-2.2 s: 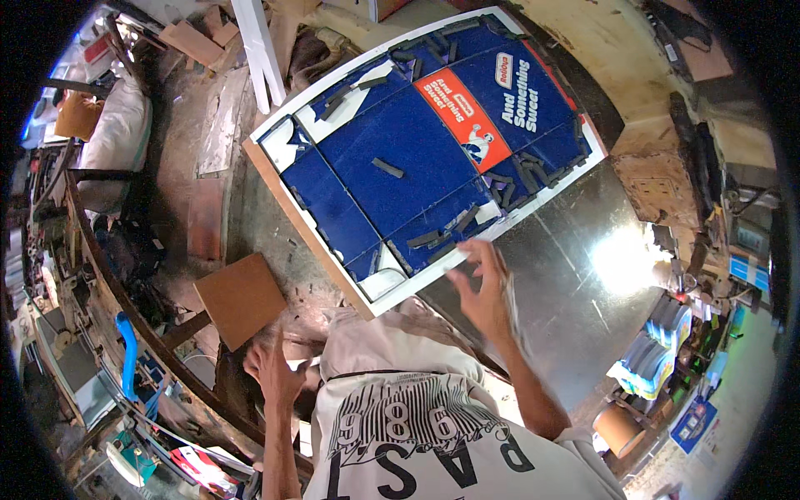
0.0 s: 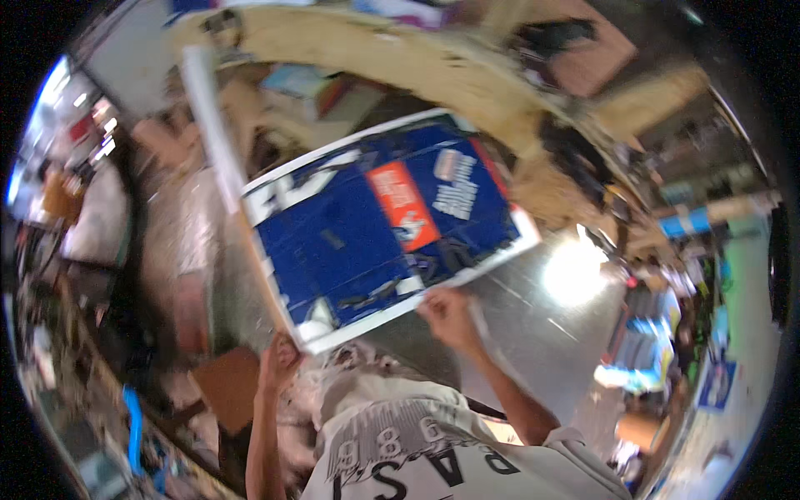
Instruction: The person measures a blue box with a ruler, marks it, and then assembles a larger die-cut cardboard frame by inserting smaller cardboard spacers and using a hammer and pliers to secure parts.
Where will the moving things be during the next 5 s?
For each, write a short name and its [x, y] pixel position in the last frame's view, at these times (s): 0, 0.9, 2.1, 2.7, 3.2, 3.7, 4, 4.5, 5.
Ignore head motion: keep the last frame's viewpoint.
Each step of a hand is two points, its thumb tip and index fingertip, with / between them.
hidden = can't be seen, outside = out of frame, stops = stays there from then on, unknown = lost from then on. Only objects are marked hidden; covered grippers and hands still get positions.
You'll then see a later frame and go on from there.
stack of red, white and tan flat cardboard blanks: outside outside outside outside hidden [64, 433] [99, 384] [110, 350] [112, 398]
long steel ruler: hidden outside outside outside [164, 472] [151, 486] [153, 493] [210, 494] [201, 493]
left hand: [306, 354]/[291, 333] [202, 493]/outside outside outside outside/[238, 499] outside outside [250, 497]/[261, 494] [235, 497]/[245, 497]
right hand: [420, 312]/[425, 302] [294, 397]/[280, 391] outside outside unknown

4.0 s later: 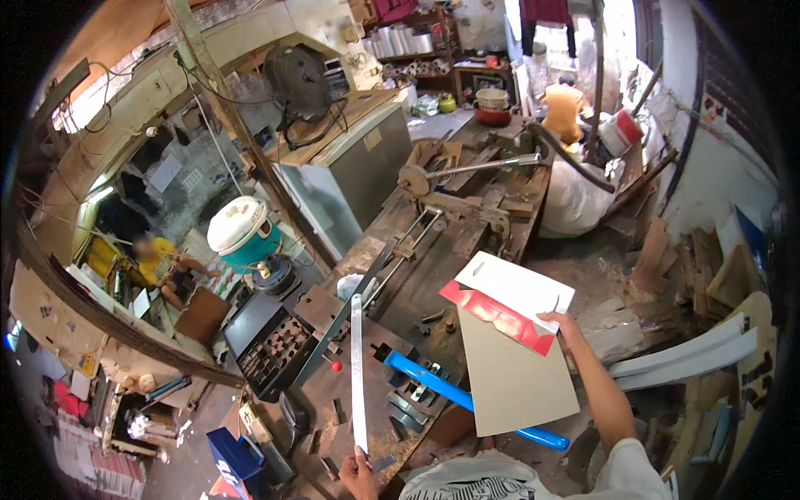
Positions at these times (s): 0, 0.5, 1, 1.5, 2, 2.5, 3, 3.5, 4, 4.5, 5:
blue printed cardboard box: [235, 462] [235, 462] [235, 462] [235, 462] [235, 462] [162, 465] [297, 323] outside [655, 498] [710, 444] [691, 479]
stack of red, white and tan flat cardboard blanks: [512, 327] [526, 317] [467, 310] [436, 272] [436, 278] [436, 278] [436, 278] hidden hidden hidden hidden
long steel ruler: [358, 375] [373, 453] [361, 427] [359, 395] [367, 431] [367, 431] [367, 431] hidden hidden hidden hidden
left hand: [357, 450]/[366, 461] outside [374, 481]/[372, 486] [381, 431]/[358, 427] [335, 452]/[312, 452] [195, 475]/[166, 488] [263, 394]/[230, 367] [520, 498]/outside [644, 472]/[643, 474] [699, 439]/[691, 429] [683, 464]/[695, 448]
right hand: [543, 318]/[539, 311] [548, 327]/[541, 324] [493, 300]/[488, 294] [467, 263]/[468, 268] [520, 306]/[516, 300] [609, 343]/[605, 345] [601, 442]/[601, 454] outside unknown

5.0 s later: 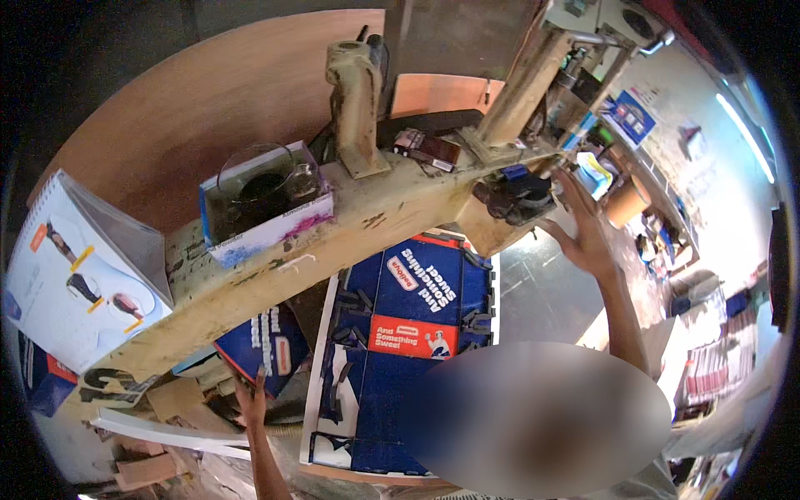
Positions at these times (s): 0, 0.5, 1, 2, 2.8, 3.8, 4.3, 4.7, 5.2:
wooden die board with blue printed sheet: [402, 356] [402, 356] [402, 356] [402, 356] [402, 356] [402, 356] [415, 368] [481, 362] [483, 287]
blue printed cardboard box: [262, 347] [249, 341] [270, 326] [269, 330] [269, 330] hidden hidden hidden hidden
bundle of black rubber strips: [515, 196] [499, 192] [514, 187] hidden hidden hidden hidden hidden hidden
left hand: [260, 373]/[233, 361] [219, 353]/[214, 347] [268, 350]/[263, 323] [327, 483]/[327, 485] [344, 436]/[341, 439] [498, 402]/[492, 405] [502, 427]/[507, 420] [564, 381]/[547, 391] [554, 189]/[545, 179]
right hand: [545, 219]/[558, 174] [522, 210]/[513, 166] [535, 193]/[528, 154] [242, 313]/[245, 295] [427, 338]/[416, 339] [613, 362]/[612, 361] [617, 341]/[617, 341] [616, 291]/[613, 295] [547, 216]/[551, 220]

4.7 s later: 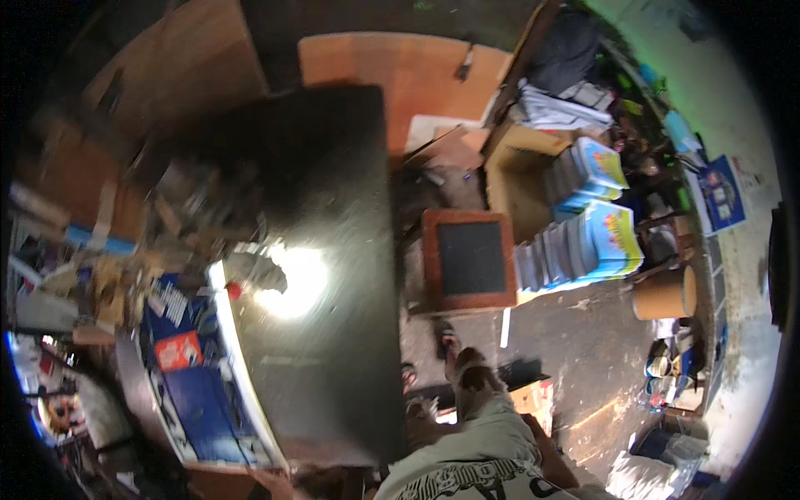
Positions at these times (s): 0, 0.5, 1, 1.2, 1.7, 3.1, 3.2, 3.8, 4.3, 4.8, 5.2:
wooden die board with blue printed sheet: [200, 381] [194, 325] [194, 325] [194, 325] [194, 325] [205, 371] [204, 370] [204, 369] [200, 359] [202, 374] [203, 371]
pliers with red and black wrapped handles: [465, 62] [465, 62] [473, 62] [473, 62] [508, 64] [245, 435] [243, 435] [231, 422] [172, 433] [172, 448] [164, 448]
left hand: [241, 460]/[249, 453] [389, 241]/[361, 220] [387, 149]/[371, 123] [383, 146]/[372, 121] [433, 133]/[410, 117] [273, 463]/[278, 460] [274, 462]/[278, 459] [282, 463]/[245, 419] [196, 451]/[168, 417] [244, 465]/[223, 452] [242, 457]/[231, 450]
right hand: [512, 420]/[508, 420] [492, 261]/[497, 269] [460, 100]/[467, 100] [467, 81]/[475, 79] [531, 68]/[531, 59] [286, 398]/[288, 392] [287, 398]/[287, 392] [280, 424]/[287, 384] [204, 441]/[186, 394] [188, 460]/[160, 420] [170, 439]/[165, 433]

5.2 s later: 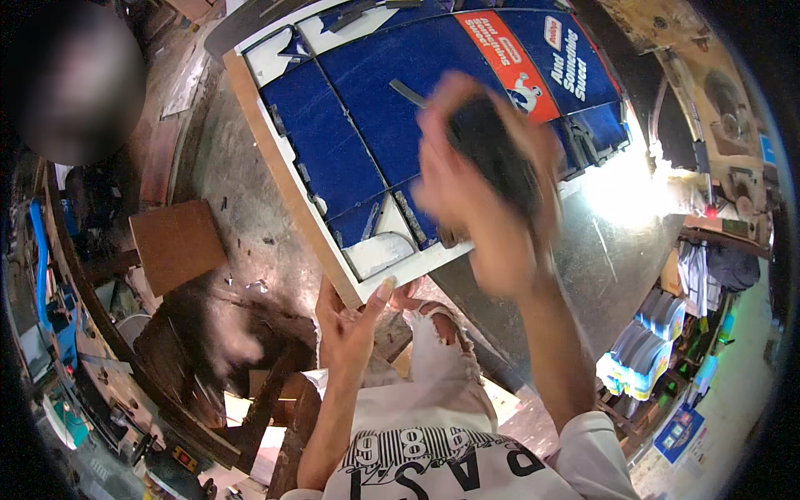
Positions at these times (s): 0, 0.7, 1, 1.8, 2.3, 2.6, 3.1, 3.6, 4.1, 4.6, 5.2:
wooden die board with blue printed sheet: [425, 119] [412, 103] [415, 102] [415, 112] [429, 106] [425, 105] [450, 101] [442, 105] [433, 109] [426, 107] [420, 107]
pliers with red and black wrapped handles: [488, 169] [470, 153] [561, 156] [468, 99] [485, 203] [398, 119] [388, 320] [354, 111] [386, 299] [479, 108] [544, 118]
left hand: [388, 289]/[354, 255] [360, 271]/[336, 248] [334, 256]/[313, 235] [331, 257]/[305, 240] [338, 256]/[313, 238] [333, 248]/[307, 229] [344, 246]/[322, 229] [339, 246]/[317, 226] [334, 254]/[301, 239] [324, 242]/[302, 227] [323, 246]/[290, 229]
right hand: [413, 149]/[432, 126] [470, 127]/[453, 78] [592, 177]/[597, 76] [429, 56]/[447, 41] [465, 246]/[490, 89] [346, 108]/[363, 65] [369, 339]/[394, 313] [315, 83]/[327, 68] [341, 304]/[344, 263] [496, 123]/[491, 18] [588, 137]/[565, 48]

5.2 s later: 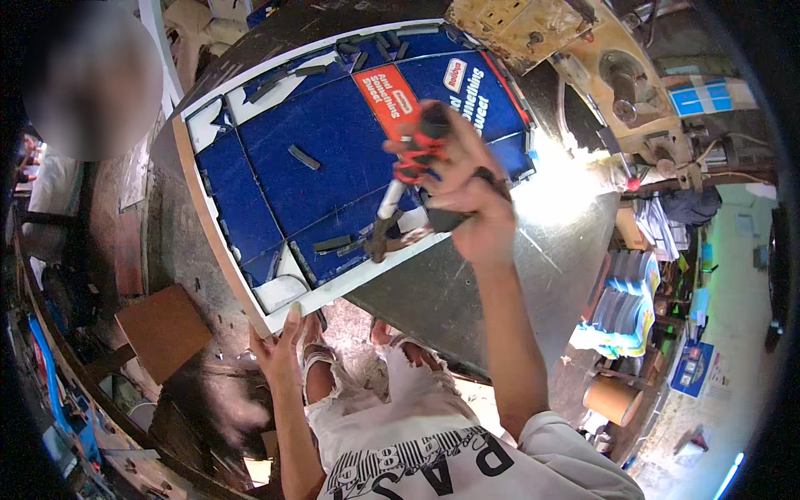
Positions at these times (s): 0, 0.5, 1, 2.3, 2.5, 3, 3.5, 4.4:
wooden die board with blue printed sheet: [350, 156] [337, 158] [344, 164] [342, 159] [338, 161] [347, 167] [349, 163] [362, 181]
pliers with red and black wrapped handles: [422, 187] [388, 161] [423, 180] [367, 300] [378, 262] [478, 233] [586, 150] [513, 274]
dark steel cutting blade strip: hidden hidden hidden hidden hidden hidden [471, 152] [400, 164]
left hand: [292, 315]/[261, 306] [281, 320]/[253, 308] [291, 320]/[263, 307] [311, 313]/[286, 301] [310, 315]/[284, 301] [306, 320]/[281, 309] [314, 325]/[300, 314] [251, 296]/[259, 294]
right hand: [456, 197]/[436, 109] [357, 174]/[362, 162] [402, 201]/[398, 110] [363, 303]/[377, 287] [384, 283]/[396, 265] [563, 217]/[547, 209] [679, 170]/[659, 128] [529, 257]/[553, 235]

